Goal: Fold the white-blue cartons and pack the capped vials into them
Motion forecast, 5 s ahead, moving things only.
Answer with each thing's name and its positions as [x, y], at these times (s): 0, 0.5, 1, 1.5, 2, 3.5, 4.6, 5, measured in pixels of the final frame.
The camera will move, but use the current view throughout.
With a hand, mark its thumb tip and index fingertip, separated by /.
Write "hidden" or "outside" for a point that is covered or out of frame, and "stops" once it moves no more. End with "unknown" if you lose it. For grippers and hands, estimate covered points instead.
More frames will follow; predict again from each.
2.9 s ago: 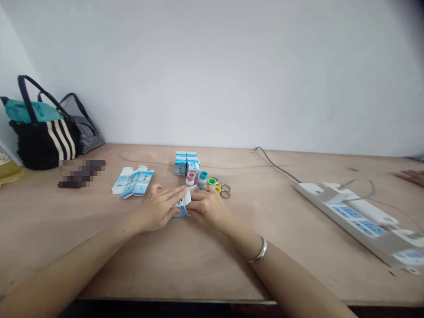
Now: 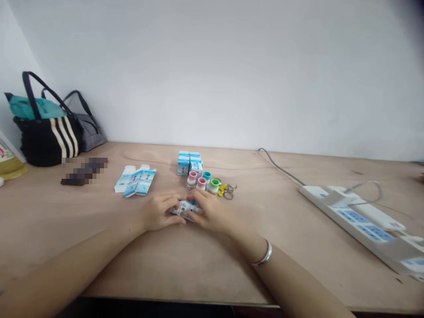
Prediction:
white-blue carton: [185, 208] [186, 204] [183, 207] [185, 212] [139, 163] [131, 184] stops
white-blue carton: [184, 165] [184, 165] [184, 165] [184, 165] [184, 165] [177, 178] [190, 214] [191, 214]
left hand: [182, 213]/[177, 210] [170, 196]/[176, 191] [178, 213]/[185, 210] [180, 206]/[187, 204] [130, 166]/[130, 158] [174, 179]/[175, 172] [187, 216]/[188, 194] [189, 218]/[196, 197]
right hand: [188, 210]/[188, 201] [193, 212]/[191, 204] [192, 215]/[187, 211] [194, 205]/[196, 208] [194, 206]/[192, 189] [192, 206]/[190, 194] [192, 202]/[191, 196] [198, 200]/[202, 204]

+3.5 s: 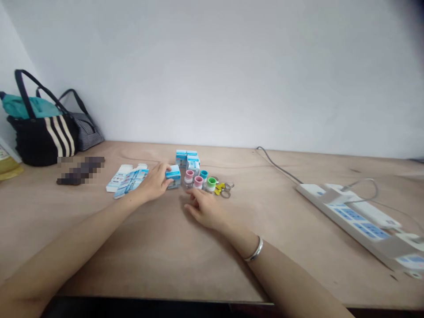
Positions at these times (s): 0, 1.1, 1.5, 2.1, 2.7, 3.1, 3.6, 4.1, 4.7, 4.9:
white-blue carton: [173, 177] [185, 213] [186, 213] [181, 210] [174, 212] [174, 213] [170, 210] [176, 206] [183, 208] [185, 210]
green-capped vial: hidden hidden [183, 206] [191, 208] [201, 195] [183, 187] stops
yellow opener with key ring: hidden hidden hidden hidden [195, 222] [195, 222] [193, 217] [226, 198] [225, 194] [225, 192]
left hand: [170, 178]/[171, 171] [183, 215]/[184, 193] [185, 217]/[192, 196] [184, 214]/[184, 193] [178, 215]/[183, 202] [178, 218]/[184, 205] [169, 222]/[170, 201] [173, 214]/[176, 200] [182, 216]/[185, 197] [181, 232]/[185, 199]
right hand: [188, 205]/[187, 193] [188, 201]/[187, 195] [194, 199]/[198, 203] [193, 211]/[192, 213] [208, 190]/[210, 195] [192, 185]/[190, 182] [193, 227]/[201, 220] [230, 204]/[231, 202] [207, 181]/[211, 183] [188, 209]/[193, 201]

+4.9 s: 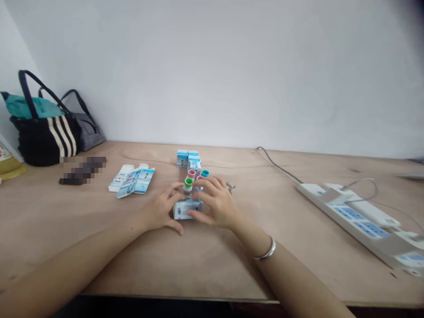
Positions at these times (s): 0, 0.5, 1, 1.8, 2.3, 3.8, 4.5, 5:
white-blue carton: [187, 209] [186, 208] [185, 202] [185, 214] [147, 165] hidden [133, 181] [133, 181]
white-blue carton: [194, 165] [194, 165] [194, 165] [194, 165] [194, 165] [179, 165] [171, 187] [184, 203]
left hand: [183, 231]/[187, 198] [180, 205]/[181, 192] [174, 206]/[183, 192] [180, 207]/[188, 203] [136, 169]/[137, 164] [173, 166]/[176, 159] [172, 189]/[176, 175] [183, 206]/[185, 191]
right hand: [190, 208]/[195, 200] [190, 214]/[196, 208] [192, 212]/[196, 204] [195, 205]/[193, 204] [191, 202]/[192, 191] [188, 211]/[187, 204] [184, 200]/[181, 183] [185, 201]/[183, 190]

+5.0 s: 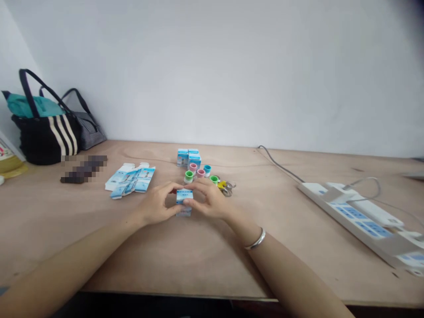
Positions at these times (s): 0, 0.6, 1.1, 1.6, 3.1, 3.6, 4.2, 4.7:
white-blue carton: [184, 201] [185, 204] [189, 203] [186, 206] [179, 205] [175, 205] stops
pink-capped vial: hidden hidden [190, 197] [188, 197] [193, 200] [201, 187] stops
yellow opener with key ring: hidden hidden hidden hidden hidden [195, 211] [195, 211] [208, 210]
left hand: [183, 205]/[186, 190] [184, 206]/[182, 191] [185, 209]/[183, 185] [186, 210]/[187, 186] [185, 210]/[187, 195] [178, 210]/[183, 197] [178, 209]/[181, 196] [176, 207]/[176, 195]
right hand: [185, 200]/[184, 189] [184, 200]/[185, 192] [191, 178]/[198, 194] [187, 197]/[189, 192] [202, 201]/[204, 205] [203, 182]/[206, 185] [212, 195]/[213, 196] [209, 216]/[213, 217]

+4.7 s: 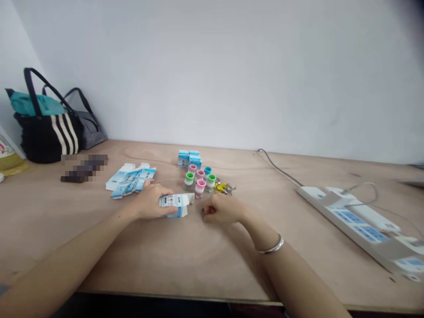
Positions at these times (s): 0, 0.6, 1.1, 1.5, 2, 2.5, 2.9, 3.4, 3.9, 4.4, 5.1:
white-blue carton: [173, 204] [191, 207] [180, 206] [183, 214] [185, 210] [184, 210] [145, 165] [135, 173] stops
yellow opener with key ring: [208, 211] [217, 204] [225, 197] stops
white-blue carton: [195, 162] [195, 162] [195, 162] [195, 162] [195, 162] [195, 162] [195, 162] [195, 162] [195, 162] [193, 161] [176, 194]
left hand: [176, 208]/[176, 196] [184, 214]/[189, 200] [172, 198]/[178, 196] [175, 220]/[182, 203] [176, 214]/[184, 211] [179, 204]/[184, 202] [139, 168]/[139, 159] [149, 171]/[148, 159] [186, 164]/[200, 154] [186, 159]/[195, 160] [177, 196]/[179, 181]
right hand: [209, 217]/[213, 219] [207, 186]/[213, 191] [184, 213]/[179, 204] [185, 220]/[179, 211] [193, 215]/[184, 215] [197, 205]/[195, 208] [193, 205]/[194, 199] [192, 211]/[195, 210] [192, 213]/[194, 210] [192, 212]/[195, 211] [189, 213]/[192, 203]

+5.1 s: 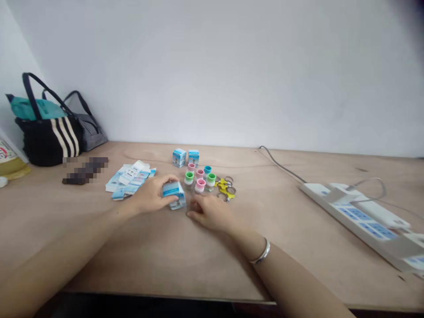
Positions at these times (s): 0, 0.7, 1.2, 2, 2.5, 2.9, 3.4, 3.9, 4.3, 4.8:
white-blue carton: [174, 194] [183, 204] [182, 207] [181, 210] [184, 211] [176, 210] [176, 215] [174, 215] stops
green-capped vial: hidden hidden [182, 200] [180, 201] [183, 201] [189, 204] [196, 206] [188, 189] stops
yellow opener with key ring: hidden hidden hidden hidden hidden hidden [191, 220] [191, 220] [191, 216] [213, 205]
left hand: [177, 196]/[179, 181] [184, 192]/[185, 189] [176, 188]/[178, 180] [181, 211]/[182, 192] [181, 212]/[178, 196] [181, 210]/[186, 197] [182, 214]/[187, 202] [180, 216]/[187, 202] [180, 217]/[186, 196] [164, 220]/[171, 205]
right hand: [190, 213]/[193, 203] [185, 214]/[191, 200] [184, 216]/[187, 187] [184, 207]/[181, 193] [191, 198]/[197, 199] [189, 209]/[191, 213] [209, 206]/[212, 208] [193, 186]/[195, 187] [193, 220]/[196, 212] [219, 206]/[218, 208]

